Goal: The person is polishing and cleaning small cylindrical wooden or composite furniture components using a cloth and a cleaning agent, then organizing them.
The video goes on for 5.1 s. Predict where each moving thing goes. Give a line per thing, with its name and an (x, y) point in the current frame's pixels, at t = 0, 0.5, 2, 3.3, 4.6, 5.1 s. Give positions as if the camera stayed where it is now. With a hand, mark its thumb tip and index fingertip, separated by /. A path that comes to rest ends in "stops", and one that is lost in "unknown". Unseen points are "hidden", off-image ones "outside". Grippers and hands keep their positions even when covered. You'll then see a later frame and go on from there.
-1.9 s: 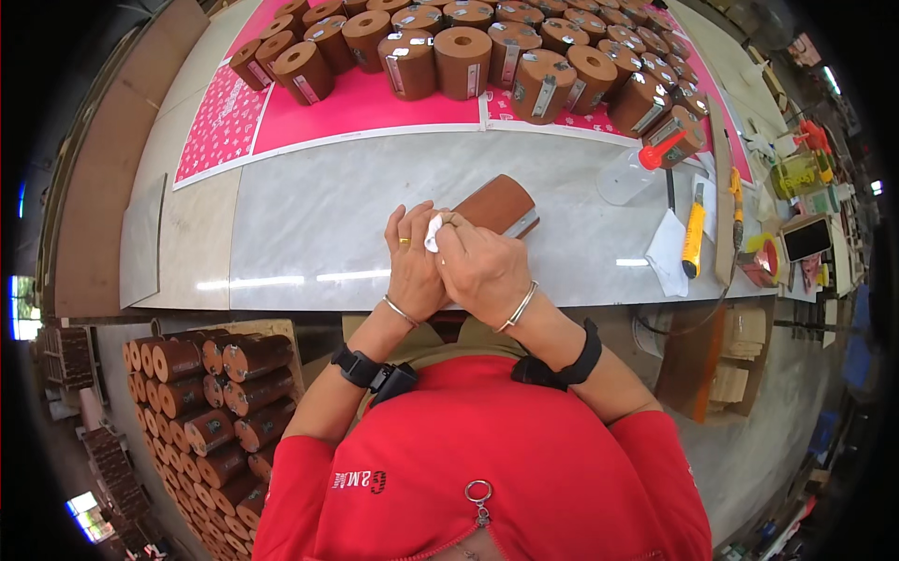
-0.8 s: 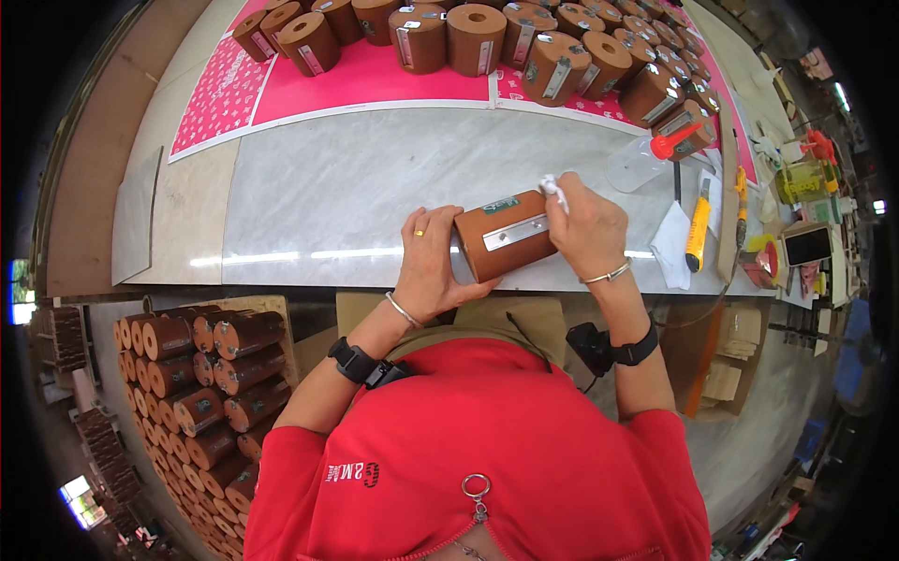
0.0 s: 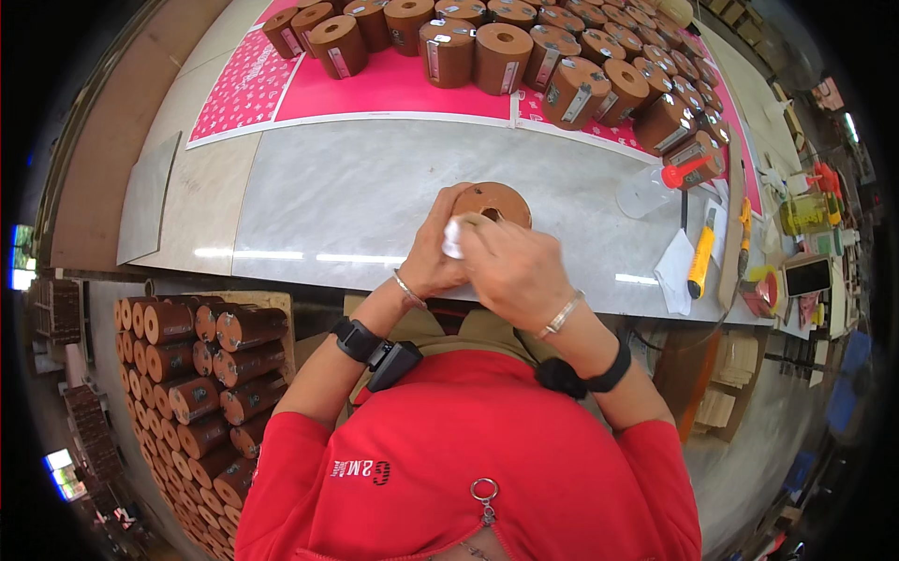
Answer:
brown wooden cylinder with metal brackets: (492, 217) (481, 233) (501, 213) (498, 230) (482, 228) (482, 224)
stained white cloth: (455, 236) (457, 189) (455, 225) (548, 190) (528, 254) (520, 254)
left hand: (498, 266)/(474, 187) (503, 279)/(490, 203) (504, 266)/(474, 197) (515, 272)/(484, 194) (480, 235)/(476, 230) (476, 234)/(472, 228)
right hand: (461, 251)/(467, 230) (470, 201)/(476, 194) (467, 247)/(465, 232) (547, 197)/(535, 174) (513, 251)/(511, 226) (503, 255)/(505, 229)

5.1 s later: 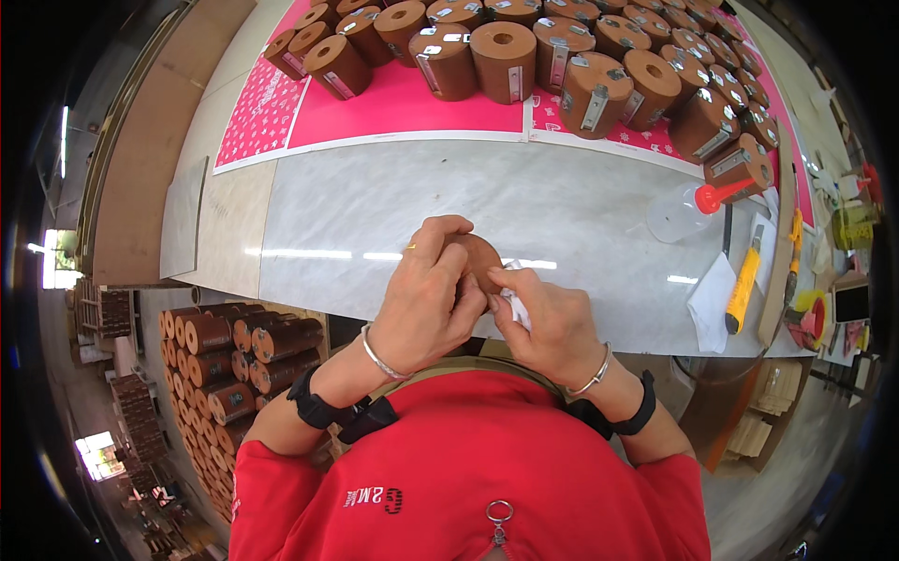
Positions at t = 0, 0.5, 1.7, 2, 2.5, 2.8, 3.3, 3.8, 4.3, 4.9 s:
brown wooden cylinder with metal brackets: (473, 266) (464, 274) (471, 284) (475, 280) (489, 281) (496, 282) (506, 267) (489, 267) (493, 273) (222, 367)
stained white cloth: (515, 299) (515, 302) (530, 302) (533, 296) (543, 296) (549, 296) (560, 288) (548, 286) (572, 271) (593, 279)
left hand: (467, 278)/(461, 272) (448, 277)/(444, 273) (408, 184)/(436, 159) (380, 158)/(382, 145) (327, 190)/(346, 187) (317, 202)/(334, 194) (301, 293)/(308, 292) (314, 321)/(296, 296) (487, 314)/(463, 223) (229, 356)/(200, 360)
right hand: (499, 298)/(497, 273) (497, 297)/(496, 272) (506, 301)/(506, 276) (510, 298)/(509, 272) (520, 297)/(517, 272) (530, 298)/(525, 276) (543, 279)/(538, 254) (529, 280)/(524, 255) (554, 279)/(558, 243) (583, 280)/(588, 251)

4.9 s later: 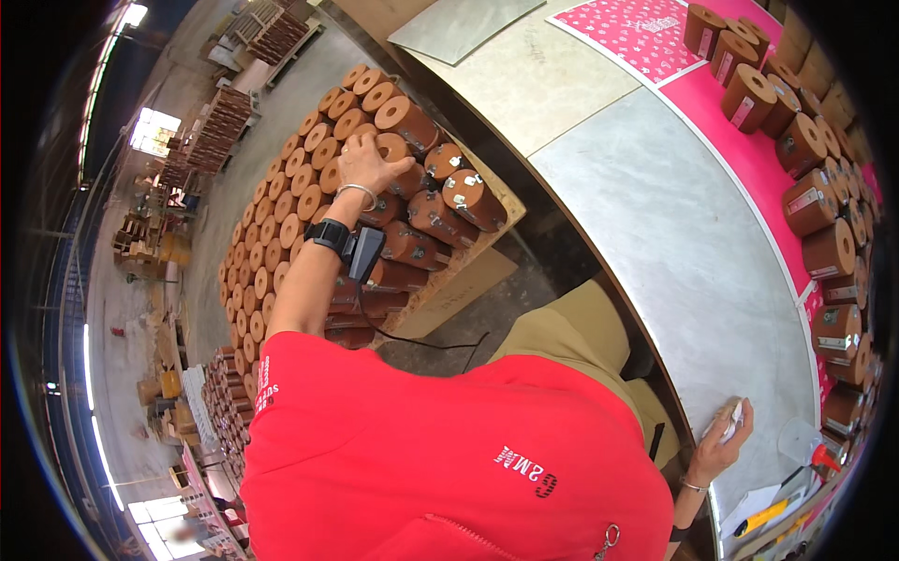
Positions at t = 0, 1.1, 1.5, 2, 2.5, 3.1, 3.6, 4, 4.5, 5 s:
brown wooden cylinder with metal brackets: (749, 98) (749, 98) (749, 98) (739, 124) (731, 354) (719, 357) (726, 364) (734, 364) (739, 372) (738, 376)
stained white cloth: (732, 421) (715, 424) (714, 418) (709, 410) (738, 406) (747, 334) (751, 368) (761, 372) (751, 395) (734, 384)
left hand: (413, 162)/(375, 136) (674, 155)/(653, 123) (742, 122)/(712, 65) (748, 150)/(725, 100) (703, 385)/(741, 317) (698, 396)/(738, 334) (703, 400)/(740, 335) (709, 400)/(746, 332) (712, 406)/(752, 343) (704, 406)/(748, 343)
right hand: (728, 415)/(746, 401) (712, 414)/(732, 404) (708, 411)/(733, 402) (704, 409)/(725, 399) (741, 403)/(755, 388) (737, 354)/(748, 349) (737, 376)/(750, 369) (748, 381)/(761, 371) (744, 397)/(752, 392) (725, 396)/(736, 386)

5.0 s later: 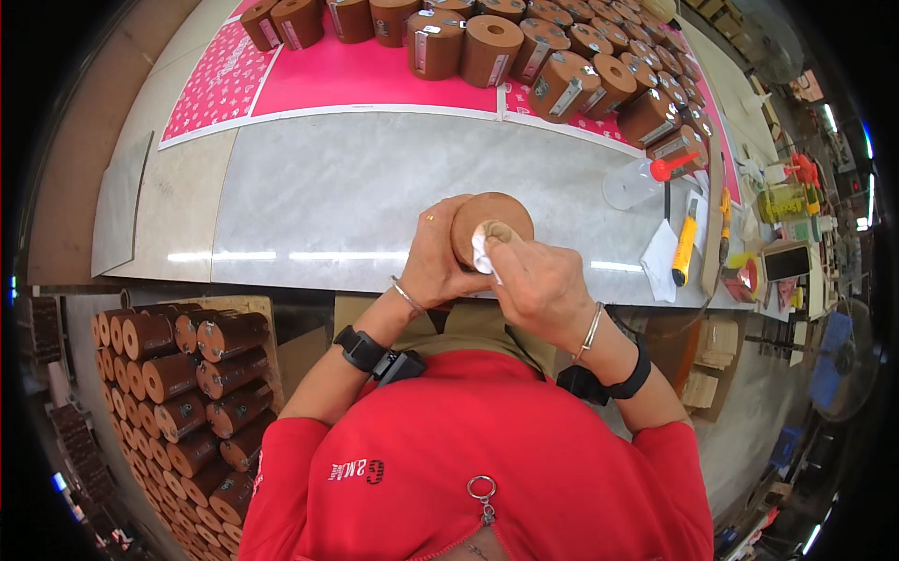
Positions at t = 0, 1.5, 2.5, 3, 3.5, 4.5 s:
brown wooden cylinder with metal brackets: (492, 231) (465, 159) stops
stained white cloth: (489, 244) (580, 251) (634, 247) (638, 258) (632, 260) (619, 265)
clear squeeze bottle with red nozzle: (636, 182) (636, 182) (636, 182) (622, 172) (634, 172) (655, 173)
left hand: (502, 277)/(475, 200) (576, 248)/(563, 237) (612, 207)/(600, 147) (582, 180)/(624, 143) (574, 157)/(636, 148) (614, 170)/(645, 162)
right hand: (495, 259)/(491, 244) (589, 245)/(579, 225) (647, 249)/(630, 241) (649, 260)/(635, 243) (649, 260)/(630, 236) (629, 261)/(615, 236)

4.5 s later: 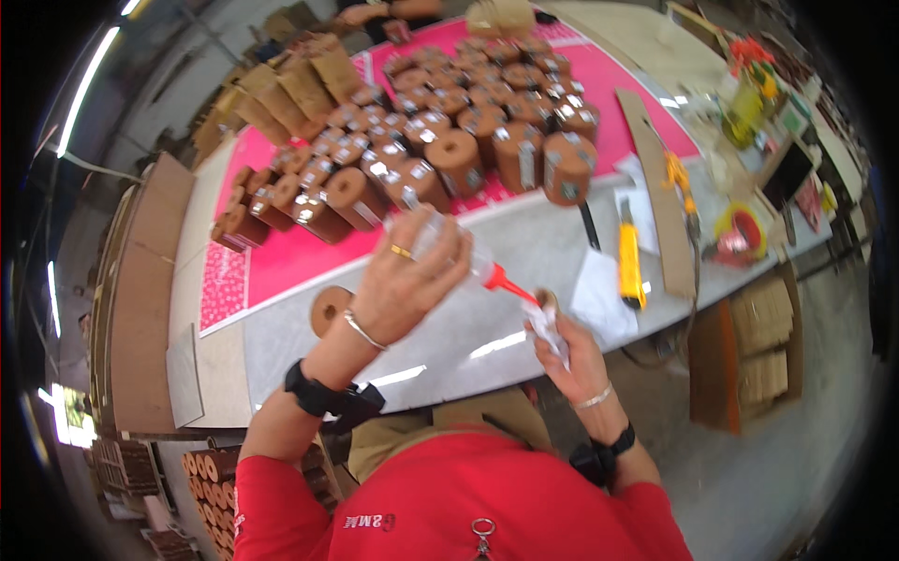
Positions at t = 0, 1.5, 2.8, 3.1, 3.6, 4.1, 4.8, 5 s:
brown wooden cylinder with metal brackets: (334, 311) (334, 311) (351, 344) (348, 334) (349, 347) (349, 336) stops
stained white cloth: (548, 324) (470, 320) (340, 310) (344, 345) (336, 321) (409, 296) (354, 335) (359, 338)
clear squeeze bottle with red nozzle: (452, 252) (510, 258) stops
left hand: (437, 266)/(459, 238) (378, 378)/(335, 339) (410, 355)/(366, 310) (407, 358)/(361, 315) (412, 356)/(367, 317) (396, 356)/(352, 319) (385, 357)/(344, 330) (391, 357)/(346, 331)
right hand: (556, 315)/(535, 296) (469, 315)/(462, 303) (361, 323)/(336, 311) (359, 355)/(338, 343) (355, 329)/(333, 317) (409, 302)/(403, 287) (362, 338)/(349, 322) (367, 343)/(356, 324)

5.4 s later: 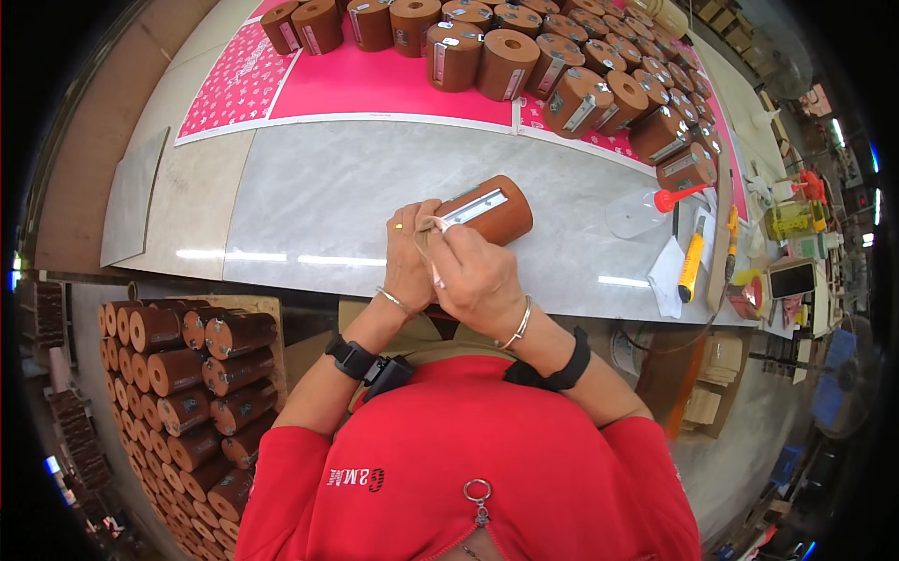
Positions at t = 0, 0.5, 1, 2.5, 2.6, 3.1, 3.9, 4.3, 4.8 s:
brown wooden cylinder with metal brackets: (485, 215) (480, 223) (487, 215) (490, 239) (504, 229) (512, 253) (469, 224) stops
stained white cloth: (431, 236) (498, 193) (526, 179) (515, 213) (493, 225) (539, 208) (480, 196) (477, 194) (500, 198)
left hand: (465, 250)/(439, 198) (476, 259)/(451, 196) (482, 258)/(450, 196) (498, 290)/(464, 214) (499, 288)/(467, 214) (491, 293)/(490, 230) (493, 261)/(465, 190) stops
right hand: (446, 240)/(434, 220) (494, 206)/(495, 193) (518, 188)/(514, 179) (505, 229)/(506, 212) (495, 233)/(495, 216) (538, 207)/(543, 208) (492, 210)/(486, 190) (486, 212)/(480, 195) (498, 208)/(494, 187)

